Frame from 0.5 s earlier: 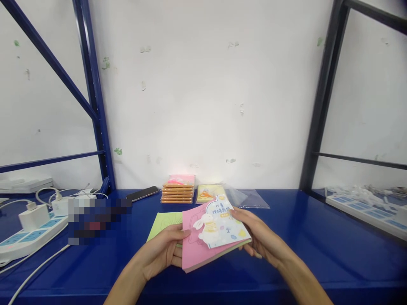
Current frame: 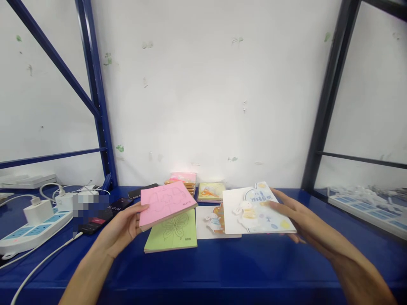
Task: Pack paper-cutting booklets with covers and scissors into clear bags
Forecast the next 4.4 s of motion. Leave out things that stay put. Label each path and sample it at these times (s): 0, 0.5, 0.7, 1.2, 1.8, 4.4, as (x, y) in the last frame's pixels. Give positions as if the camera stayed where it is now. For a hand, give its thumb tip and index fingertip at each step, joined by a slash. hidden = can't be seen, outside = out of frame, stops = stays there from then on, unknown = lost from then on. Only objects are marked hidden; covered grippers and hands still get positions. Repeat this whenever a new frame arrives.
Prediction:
pink paper-cutting booklet: (165, 204) (147, 205) (148, 204) (147, 206) (118, 233) (129, 227)
white and blue rabbit cover: (259, 211) (263, 250) (265, 270) (261, 270) (268, 265) hidden
left hand: (152, 208)/(156, 199) (134, 208)/(137, 203) (135, 209)/(138, 204) (134, 210)/(138, 205) (103, 223)/(104, 229) (160, 242)/(165, 227)

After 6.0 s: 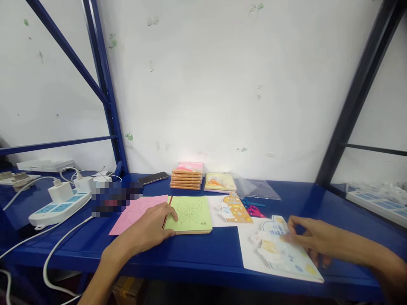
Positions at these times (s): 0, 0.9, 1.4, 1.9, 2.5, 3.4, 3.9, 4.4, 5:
pink paper-cutting booklet: (139, 212) (146, 215) (146, 214) (147, 213) (147, 211) (213, 213) (228, 208) (239, 217) (239, 221)
white and blue rabbit cover: (277, 248) (277, 250) (277, 250) (277, 251) (273, 258) (279, 249) (245, 229) (256, 233) (258, 234)
left hand: (172, 231)/(176, 222) (134, 213)/(122, 224) (140, 216)/(125, 222) (139, 217)/(120, 208) (144, 212)/(137, 213) (203, 204)/(199, 195) (221, 210)/(216, 203) (231, 224)/(227, 210) (239, 227)/(228, 208)
right hand: (279, 236)/(296, 242) (290, 215)/(299, 224) (286, 219)/(296, 230) (278, 219)/(287, 228) (271, 226)/(282, 233) (281, 196)/(288, 212) (253, 190)/(257, 172) (262, 209)/(254, 189) (260, 217)/(251, 188)

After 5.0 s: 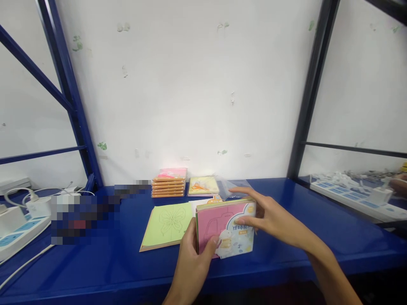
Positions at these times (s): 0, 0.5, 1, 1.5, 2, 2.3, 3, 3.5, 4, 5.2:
pink paper-cutting booklet: (218, 225) (216, 227) (141, 199) (113, 194) (119, 196) (128, 195) (157, 204) (152, 203) (157, 205) (163, 211)
white and blue rabbit cover: (236, 235) (234, 236) (166, 193) (141, 186) (147, 188) (155, 190) (179, 203) (174, 202) (177, 204) (184, 216)
clear plastic bag: (234, 186) (234, 186) (234, 186) (234, 186) (234, 186) (232, 189) (232, 204) (222, 203) (220, 199) (224, 203)
left hand: (218, 231)/(208, 213) (225, 236)/(214, 217) (160, 204)/(151, 187) (135, 200)/(125, 179) (137, 200)/(129, 180) (142, 200)/(135, 183) (167, 205)/(156, 192) (161, 204)/(153, 189) (163, 204)/(156, 191) (167, 214)/(169, 197)
right hand: (235, 218)/(227, 191) (230, 223)/(223, 199) (243, 196)/(241, 201) (242, 213)/(246, 216) (234, 191)/(238, 203) (227, 186)/(229, 185) (254, 190)/(258, 209) (237, 191)/(235, 200) (232, 193)/(231, 195) (236, 190)/(234, 188)

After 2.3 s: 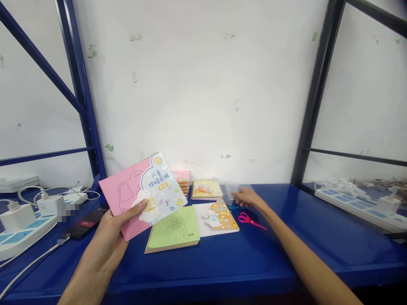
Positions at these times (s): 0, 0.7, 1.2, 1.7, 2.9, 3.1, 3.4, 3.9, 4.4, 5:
pink paper-cutting booklet: (136, 196) (163, 205) (159, 204) (163, 206) (170, 212) (170, 212) (171, 215) (165, 204) (211, 225) (212, 227)
white and blue rabbit cover: (161, 191) (184, 205) (179, 204) (182, 206) (188, 219) (188, 219) (190, 222) (186, 209) (229, 232) (230, 233)
clear plastic bag: (235, 193) hidden (214, 211) (206, 209) (215, 211) (214, 212) (217, 212) (210, 206) (261, 230) (267, 222)
left hand: (150, 201)/(142, 184) (174, 207)/(162, 194) (168, 205)/(159, 190) (170, 205)/(162, 192) (174, 215)/(175, 199) (174, 214)/(176, 198) (176, 216)/(179, 201) (174, 208)/(169, 197) (217, 231)/(209, 220) (218, 230)/(205, 213)
right hand: (230, 189)/(232, 189) (260, 194)/(264, 213) (242, 195)/(240, 204) (238, 196)/(236, 198) (242, 194)/(240, 192) (241, 192)/(240, 191) (241, 191)/(241, 187) (231, 201)/(230, 198) (270, 209)/(272, 186) (249, 216)/(237, 199)

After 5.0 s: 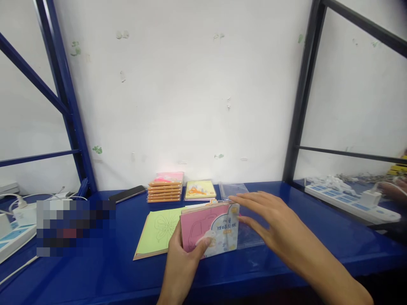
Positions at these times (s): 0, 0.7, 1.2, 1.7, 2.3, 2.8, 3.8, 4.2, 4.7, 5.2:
pink paper-cutting booklet: (203, 229) (207, 230) (200, 258) (214, 201) (196, 229) (196, 230) stops
white and blue rabbit cover: (222, 235) (224, 237) (203, 244) (214, 223) (196, 243) stops
pink scissors: (234, 224) (234, 224) (234, 224) (234, 224) (234, 224) (239, 221) (198, 207) (197, 218) (193, 228) (199, 247)
clear plastic bag: (248, 225) (248, 227) (242, 276) (224, 254) (196, 233) stops
left hand: (210, 232)/(197, 215) (212, 234)/(201, 216) (183, 256)/(167, 240) (205, 230)/(206, 216) (189, 217)/(186, 211) (183, 214)/(183, 213) (188, 220)/(185, 212) (187, 220)/(185, 213) (187, 223)/(183, 212) (185, 217)/(183, 211)
right hand: (241, 216)/(229, 200) (238, 219)/(229, 205) (244, 238)/(215, 231) (229, 221)/(217, 211) (241, 204)/(241, 209) (247, 224)/(254, 230) (225, 203)/(219, 203) (220, 207)/(214, 209) (214, 216)/(207, 220) (221, 209)/(216, 205)

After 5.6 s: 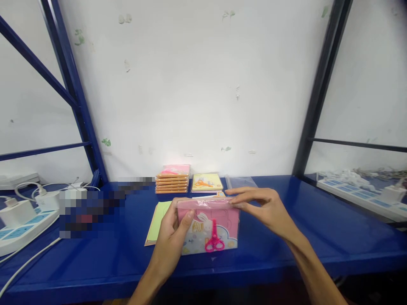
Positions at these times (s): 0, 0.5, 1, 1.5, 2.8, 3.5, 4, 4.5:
pink paper-cutting booklet: (208, 224) (209, 224) (209, 225) (208, 226) (198, 227) (119, 208) (120, 221) (111, 226)
white and blue rabbit cover: (205, 236) (206, 236) (205, 237) (204, 236) (199, 242) (115, 221) (118, 230) (108, 236)
pink scissors: (214, 239) (214, 240) (214, 241) (214, 241) (207, 237) (128, 208) (131, 223) (122, 228)
clear plastic bag: (208, 224) (209, 223) (209, 225) (208, 226) (200, 234) (118, 213) (120, 224) (111, 230)
white and orange cover: (215, 196) (215, 196) (215, 196) (215, 196) hidden (215, 211) (214, 210) (214, 205)
left hand: (194, 208)/(192, 198) (192, 214)/(187, 215) (187, 209)/(178, 221) (190, 210)/(195, 207) (176, 204)/(176, 205) (101, 198)/(106, 195) (107, 211)/(103, 204) (99, 214)/(94, 207)
right hand: (235, 203)/(230, 203) (235, 208)/(234, 207) (228, 206)/(232, 194) (229, 203)/(224, 202) (212, 205)/(204, 191) (231, 209)/(232, 207) (225, 215)/(227, 210) (229, 208)/(226, 194)

